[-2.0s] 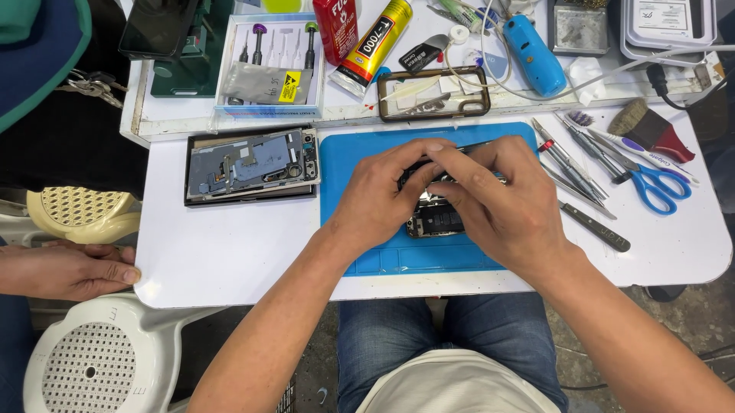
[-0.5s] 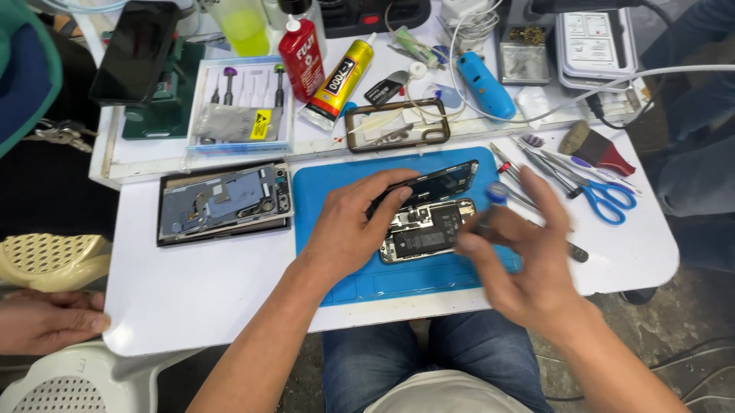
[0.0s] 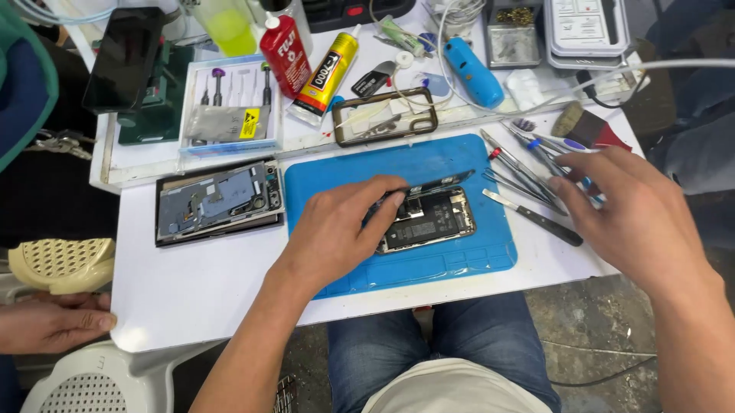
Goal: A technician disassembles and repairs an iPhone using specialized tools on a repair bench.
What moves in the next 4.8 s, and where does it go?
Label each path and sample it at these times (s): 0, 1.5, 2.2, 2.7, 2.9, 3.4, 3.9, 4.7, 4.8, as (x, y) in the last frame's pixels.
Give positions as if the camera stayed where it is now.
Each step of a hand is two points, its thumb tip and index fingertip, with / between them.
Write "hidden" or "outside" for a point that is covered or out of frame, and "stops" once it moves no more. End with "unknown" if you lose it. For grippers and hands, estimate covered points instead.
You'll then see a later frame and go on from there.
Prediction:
silver precision screwdriver with blue cap: (554, 168) (538, 166) stops
left hand: (397, 202)/(407, 186) (411, 254)/(386, 165) (390, 245)/(386, 190) (386, 248)/(385, 196) (390, 246)/(384, 196) (386, 248)/(396, 205) (388, 250)/(388, 204) (422, 239)/(418, 196) (418, 227)/(414, 189)
right hand: (561, 186)/(566, 162) (459, 249)/(440, 185) (461, 259)/(449, 189) (456, 261)/(452, 190) (455, 263)/(449, 192) (453, 267)/(445, 197) (450, 269)/(442, 198) (446, 230)/(442, 205) (440, 225)/(438, 214)

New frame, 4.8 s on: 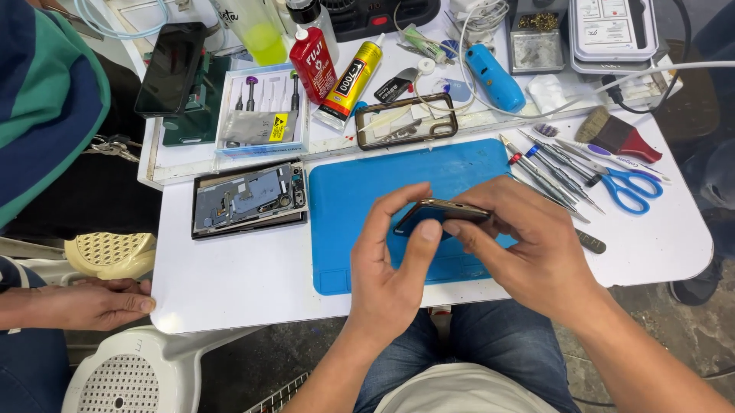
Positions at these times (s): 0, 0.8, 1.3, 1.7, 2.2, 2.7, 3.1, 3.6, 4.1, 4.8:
gold-edged iPhone with black screen: (443, 217) (453, 201) (431, 228) (426, 234) (430, 235) (427, 234) (428, 234) (429, 235) (441, 243) (437, 249)
left hand: (430, 225)/(428, 190) (440, 234)/(414, 178) (394, 234)/(392, 197) (387, 239)/(391, 200) (390, 239)/(394, 201) (389, 241)/(383, 190) (397, 257)/(406, 211) (386, 250)/(398, 208) (393, 261)/(396, 216) (392, 258)/(410, 232)
right hand: (453, 225)/(450, 214) (484, 199)/(486, 183) (452, 263)/(459, 189) (449, 270)/(445, 202) (454, 270)/(456, 202) (450, 269)/(445, 206) (455, 271)/(445, 205) (451, 274)/(448, 205) (468, 235)/(459, 213) (446, 232)/(430, 222)

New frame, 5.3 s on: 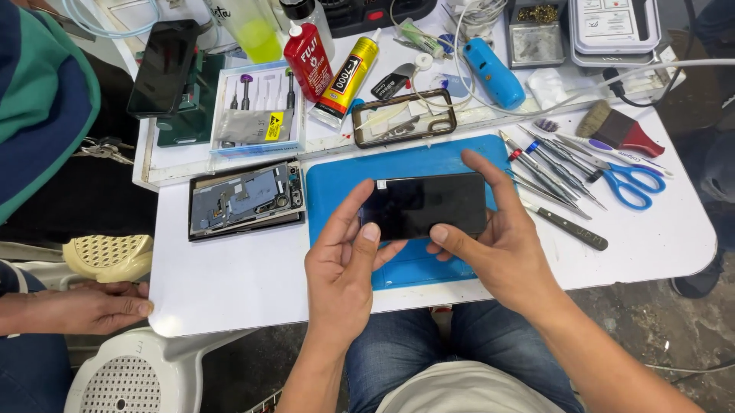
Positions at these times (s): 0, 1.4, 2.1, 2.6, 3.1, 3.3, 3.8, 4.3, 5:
gold-edged iPhone with black screen: (424, 206) (413, 221) (441, 209) (456, 208) (456, 211) (456, 212) (454, 212) (451, 213) (444, 213)
left hand: (374, 228)/(368, 183) (423, 236)/(420, 230) (425, 229)/(432, 212) (432, 227)/(446, 217) (434, 225)/(445, 218) (434, 225)/(443, 218) (429, 229)/(440, 213) (425, 228)/(431, 218) (419, 224)/(422, 219)
right hand: (436, 232)/(464, 154) (429, 220)/(411, 194) (439, 205)/(428, 188) (466, 203)/(445, 191) (466, 204)/(450, 193) (471, 199)/(454, 193) (467, 207)/(451, 192) (478, 203)/(457, 190) (472, 212)/(459, 191)

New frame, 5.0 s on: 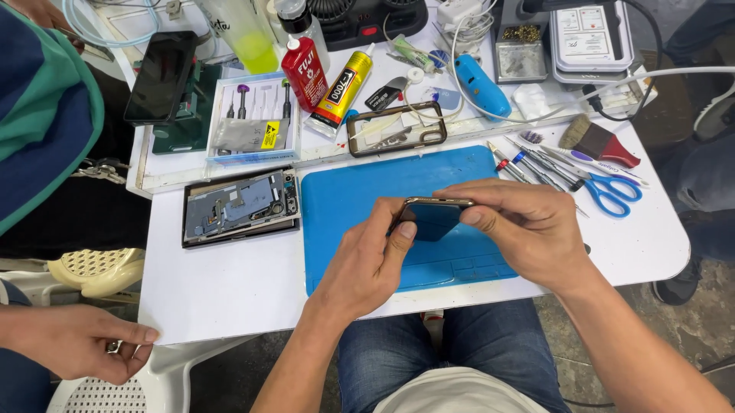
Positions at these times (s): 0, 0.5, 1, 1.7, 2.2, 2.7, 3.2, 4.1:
gold-edged iPhone with black screen: (434, 217) (432, 218) (440, 219) (396, 215) (402, 216) (420, 220) (429, 228) (452, 216)
left hand: (410, 227)/(414, 223) (435, 226)/(440, 208) (438, 218)/(445, 212) (339, 194)/(363, 191) (341, 197)/(372, 192) (379, 202)/(376, 200) (402, 234)/(412, 218) (424, 234)/(429, 208)
right hand: (461, 215)/(449, 195) (448, 226)/(442, 210) (438, 229)/(428, 225) (431, 236)/(418, 212) (443, 251)/(428, 228) (476, 232)/(448, 219) (461, 238)/(447, 218) (468, 225)/(462, 204)

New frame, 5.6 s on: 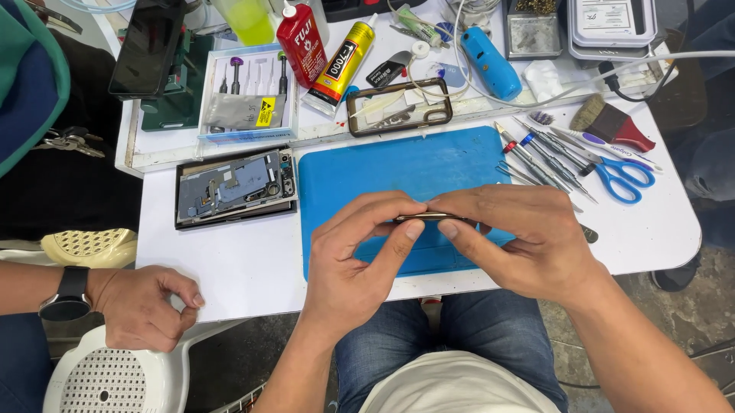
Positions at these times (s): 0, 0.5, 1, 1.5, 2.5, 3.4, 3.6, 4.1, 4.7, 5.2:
gold-edged iPhone with black screen: (434, 218) (440, 213) (461, 200) (445, 200) (456, 209) (472, 215) (458, 230) (453, 226) (412, 207) (437, 206)
left hand: (417, 227)/(422, 210) (419, 222)/(423, 205) (450, 215)/(456, 195) (387, 211)/(389, 190) (443, 235)/(428, 183) (448, 263)/(443, 230) (456, 252)/(447, 216) (457, 246)/(441, 211) (402, 213)/(414, 199) (438, 240)/(413, 192)
right hand: (446, 226)/(431, 208) (449, 219)/(435, 199) (483, 206)/(468, 179) (504, 191)/(493, 178) (475, 201)/(465, 191) (515, 177)/(484, 186) (488, 174)/(456, 191) (471, 177)/(440, 195) (444, 208)/(441, 193) (470, 212)/(473, 196)

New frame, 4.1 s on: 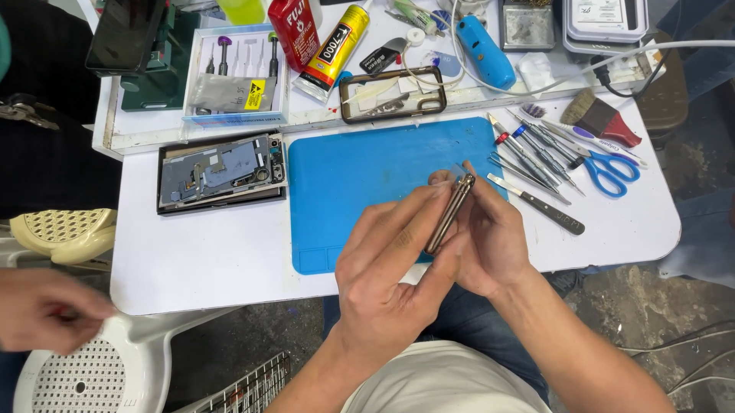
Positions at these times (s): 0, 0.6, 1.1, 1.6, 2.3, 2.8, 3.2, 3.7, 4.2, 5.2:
gold-edged iPhone with black screen: (450, 213) (410, 193) (435, 193) (290, 212) (333, 245) stops
clear phone case with dark rim: (393, 95) (393, 95) (393, 95) (393, 95) (393, 95) (393, 95) (393, 95) (396, 105) (393, 148) (345, 175)
left hand: (456, 233)/(442, 196) (401, 198)/(413, 184) (436, 228)/(411, 179) (274, 213)/(273, 195) (335, 252)/(340, 236) stops
right hand: (468, 166)/(436, 183) (442, 194)/(439, 180) (469, 199)/(472, 183) (447, 220)/(439, 217) (494, 141)/(486, 136) (458, 165)/(449, 151) (417, 152)/(420, 135) (427, 128)/(431, 112) (431, 177)/(433, 162) (375, 112)/(359, 90)

